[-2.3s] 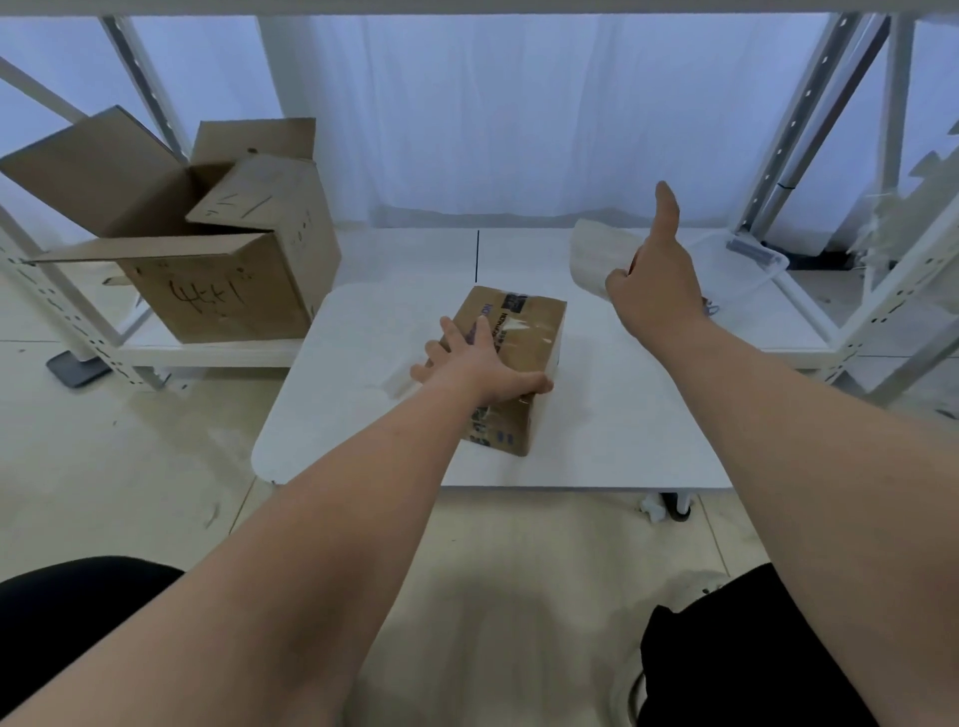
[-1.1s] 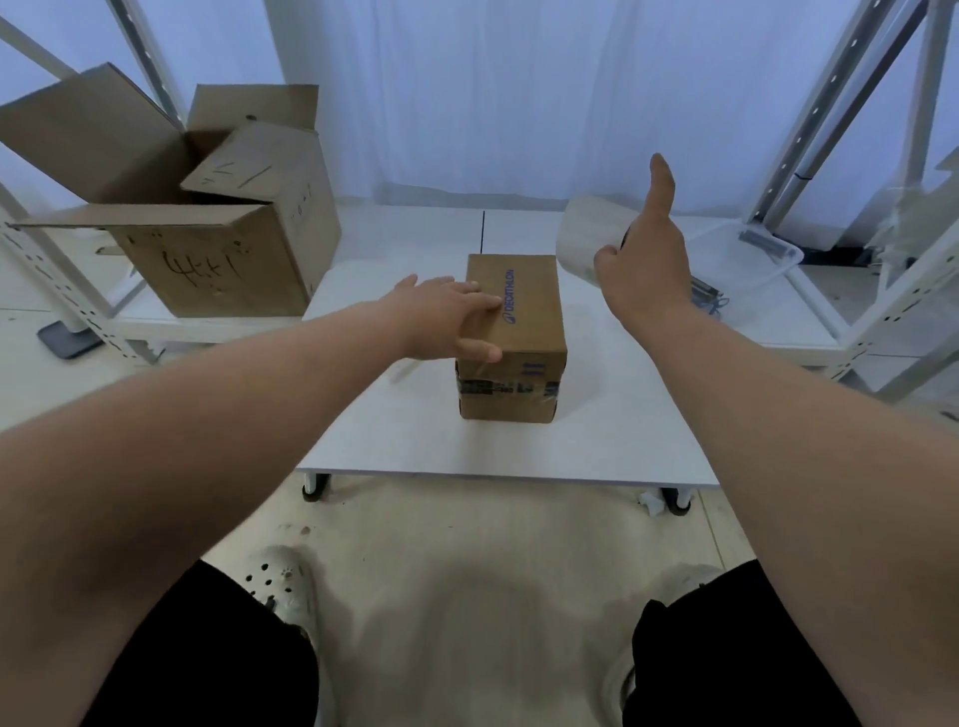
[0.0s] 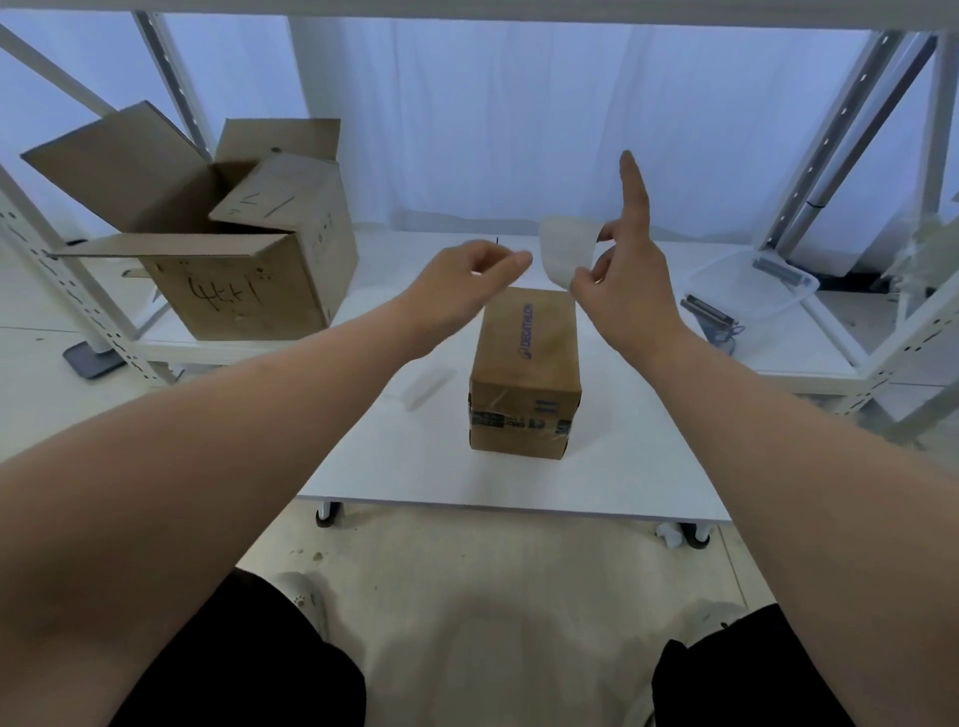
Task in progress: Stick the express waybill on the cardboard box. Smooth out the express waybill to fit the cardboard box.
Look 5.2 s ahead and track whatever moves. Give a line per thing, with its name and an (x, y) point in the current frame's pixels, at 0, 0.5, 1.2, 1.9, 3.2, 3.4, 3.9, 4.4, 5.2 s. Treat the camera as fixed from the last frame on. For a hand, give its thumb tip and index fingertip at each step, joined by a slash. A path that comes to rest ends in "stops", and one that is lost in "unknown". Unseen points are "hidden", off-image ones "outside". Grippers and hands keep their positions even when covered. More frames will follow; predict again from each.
white express waybill: (568, 250) (507, 237) (503, 277) (563, 279) (530, 317) (521, 320) (523, 318) (520, 322) (523, 330)
left hand: (530, 253)/(522, 264) (527, 269)/(520, 273) (473, 248)/(470, 257) (497, 317)/(477, 314) (486, 310)/(481, 324) (496, 318)/(483, 329) (493, 322)/(489, 330) (489, 312)/(483, 325) (512, 328)/(486, 324)
right hand: (582, 269)/(628, 152) (510, 273)/(532, 154) (535, 255)/(554, 244) (566, 297)/(565, 298) (532, 321)/(550, 322) (528, 323)/(543, 323) (527, 320)/(535, 315) (533, 323)/(550, 315) (526, 330)/(561, 300)

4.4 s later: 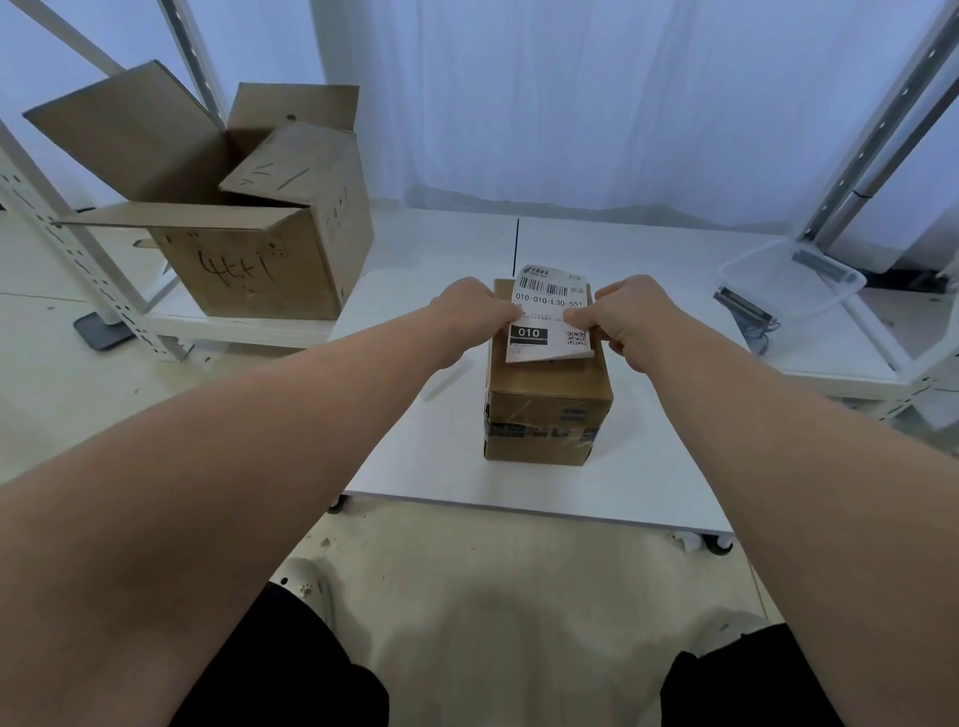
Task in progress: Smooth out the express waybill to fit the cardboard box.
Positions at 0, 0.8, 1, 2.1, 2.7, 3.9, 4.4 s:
left hand: (517, 302)/(510, 317) (541, 321)/(512, 314) (542, 321)/(513, 314) (535, 314)/(504, 305) (542, 323)/(514, 335) (535, 324)/(503, 322) (540, 330)/(507, 319)
right hand: (565, 316)/(584, 309) (556, 323)/(594, 291) (557, 323)/(595, 291) (550, 326)/(589, 291) (543, 328)/(584, 278) (544, 336)/(570, 328) (540, 329)/(570, 335)

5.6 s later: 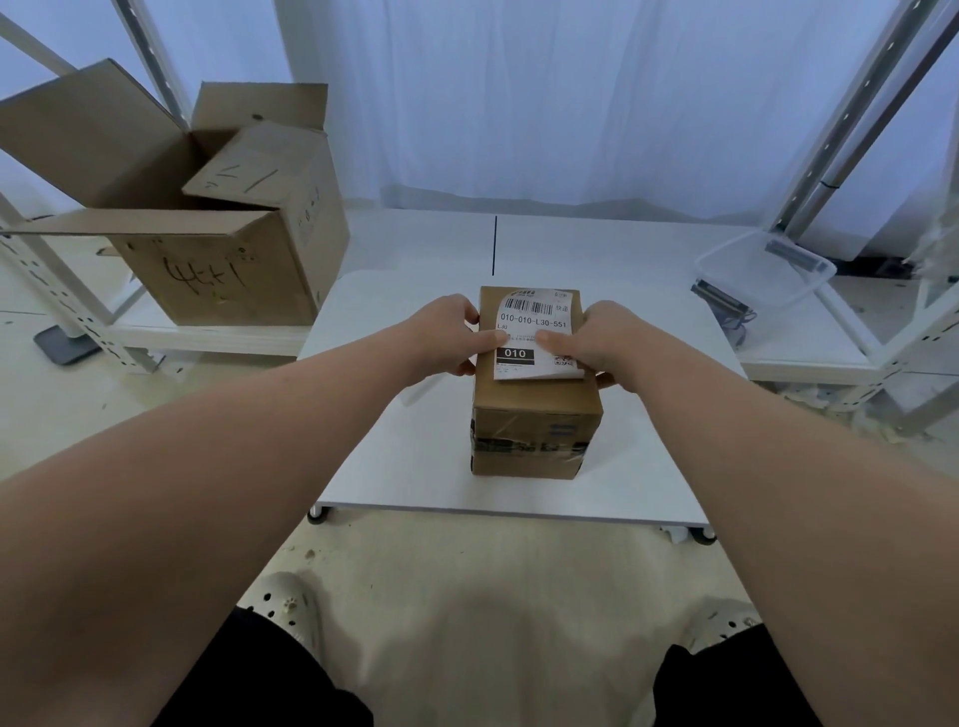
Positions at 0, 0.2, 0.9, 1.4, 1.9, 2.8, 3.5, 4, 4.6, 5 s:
left hand: (507, 331)/(483, 322) (515, 333)/(482, 314) (523, 329)/(483, 310) (516, 329)/(475, 306) (517, 324)/(471, 285) (501, 316)/(472, 287) (512, 331)/(479, 285) (507, 328)/(479, 280) (506, 326)/(479, 284) (506, 309)/(480, 284)
right hand: (532, 334)/(555, 339) (559, 335)/(567, 341) (528, 334)/(561, 343) (554, 332)/(566, 347) (556, 332)/(567, 343) (516, 328)/(551, 331) (500, 332)/(534, 332) (524, 320)/(548, 331) (555, 306)/(569, 330) (551, 310)/(567, 332)

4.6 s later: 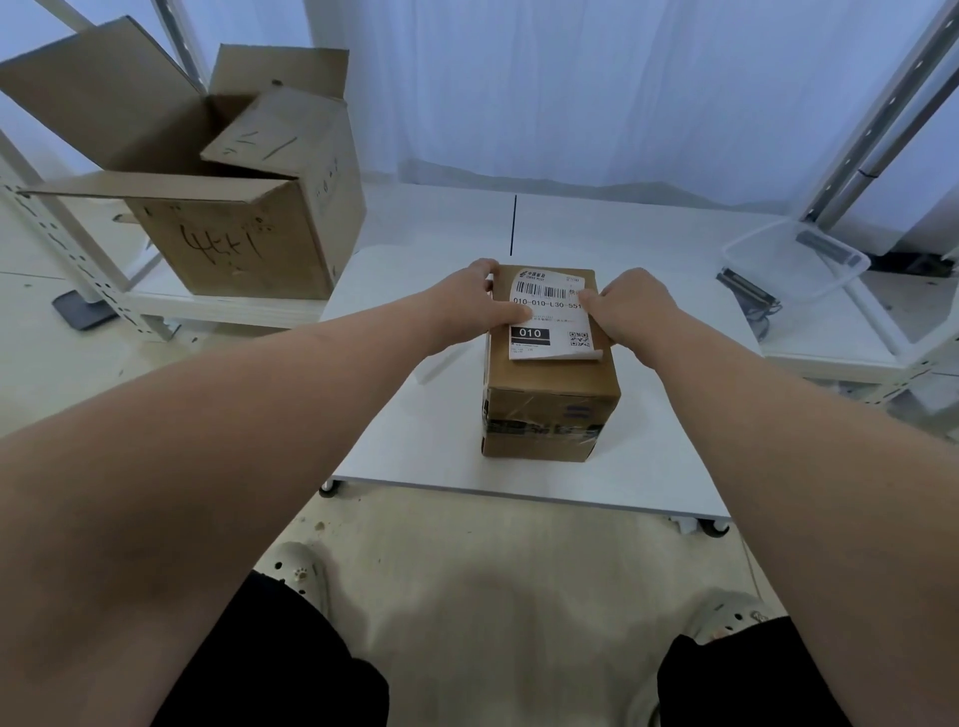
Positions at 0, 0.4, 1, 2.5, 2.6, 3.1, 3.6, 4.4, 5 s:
left hand: (529, 307)/(502, 263) (529, 290)/(503, 262) (522, 297)/(504, 264) (506, 300)/(514, 257) (502, 294)/(533, 295) (472, 287)/(523, 301) (493, 286)/(529, 301) (538, 298)/(546, 288) (510, 281)/(516, 268)
right hand: (579, 288)/(592, 314) (575, 292)/(590, 316) (569, 294)/(581, 316) (565, 287)/(555, 301) (544, 296)/(538, 312) (539, 299)/(529, 312) (552, 274)/(536, 301) (596, 263)/(568, 292) (603, 258)/(573, 287)

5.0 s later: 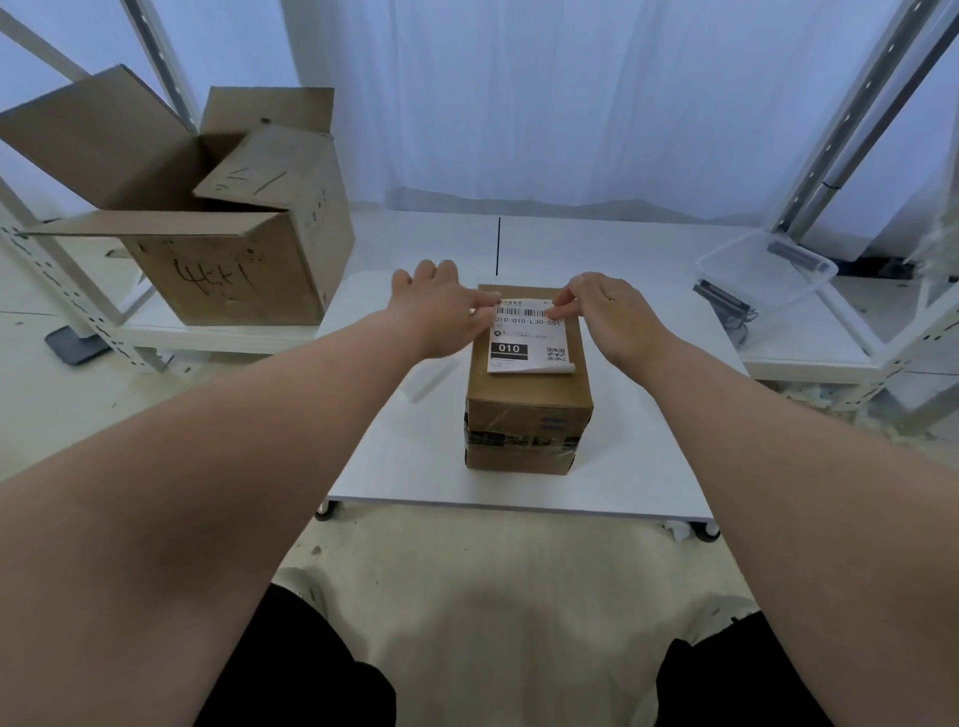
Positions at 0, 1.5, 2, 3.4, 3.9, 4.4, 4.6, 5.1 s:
small sealed cardboard box: (529, 381) (529, 381) (529, 381) (529, 381) (531, 361) stops
white express waybill: (529, 336) (528, 336) (528, 336) (526, 336) (538, 315) stops
left hand: (492, 301)/(498, 287) (503, 318)/(497, 287) (503, 317)/(496, 286) (510, 350)/(503, 302) (519, 312)/(509, 282) (515, 328)/(510, 297) (525, 330)/(515, 295) (546, 308)/(540, 280)
right hand: (578, 275)/(552, 303) (556, 288)/(546, 296) (554, 297)/(534, 304) (541, 320)/(521, 306) (554, 300)/(546, 297) (546, 300)/(536, 306) (563, 307)/(539, 304) (567, 315)/(545, 310)

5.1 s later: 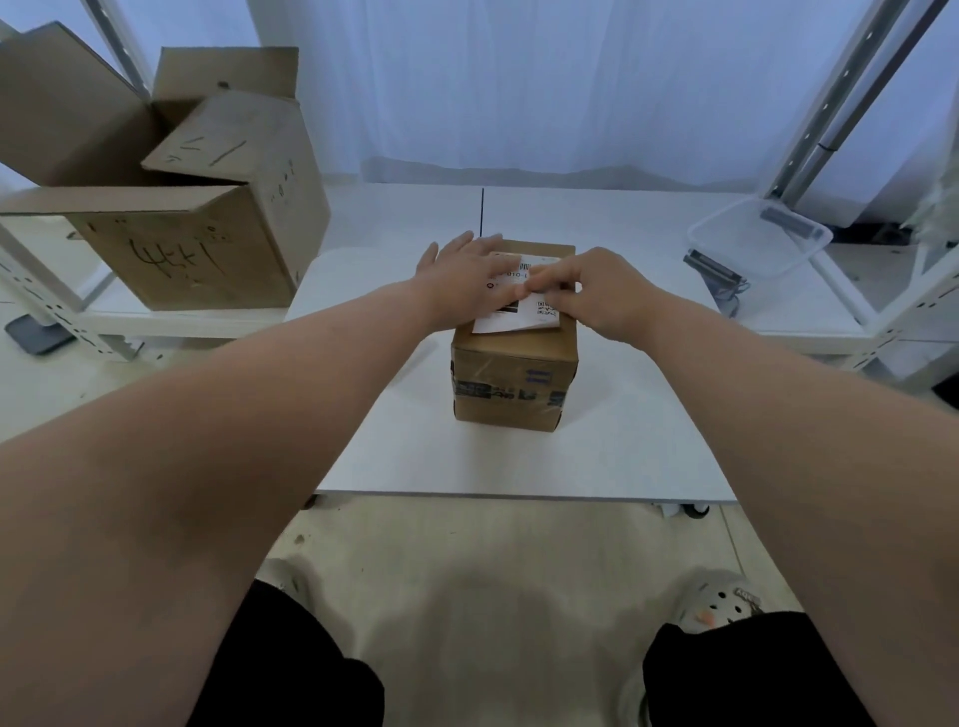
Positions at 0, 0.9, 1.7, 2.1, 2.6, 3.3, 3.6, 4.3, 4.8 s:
left hand: (524, 284)/(519, 254) (517, 331)/(510, 275) (495, 328)/(495, 277) (513, 310)/(508, 283) (513, 276)/(505, 245) (526, 300)/(500, 250) (503, 280)/(492, 245) (508, 323)/(484, 266) (483, 312)/(510, 273)
right hand: (547, 291)/(524, 286) (519, 340)/(525, 274) (542, 350)/(541, 280) (550, 308)/(536, 274) (534, 312)/(536, 278) (530, 274)/(533, 246) (545, 273)/(546, 245) (525, 305)/(535, 262) (547, 303)/(542, 268)

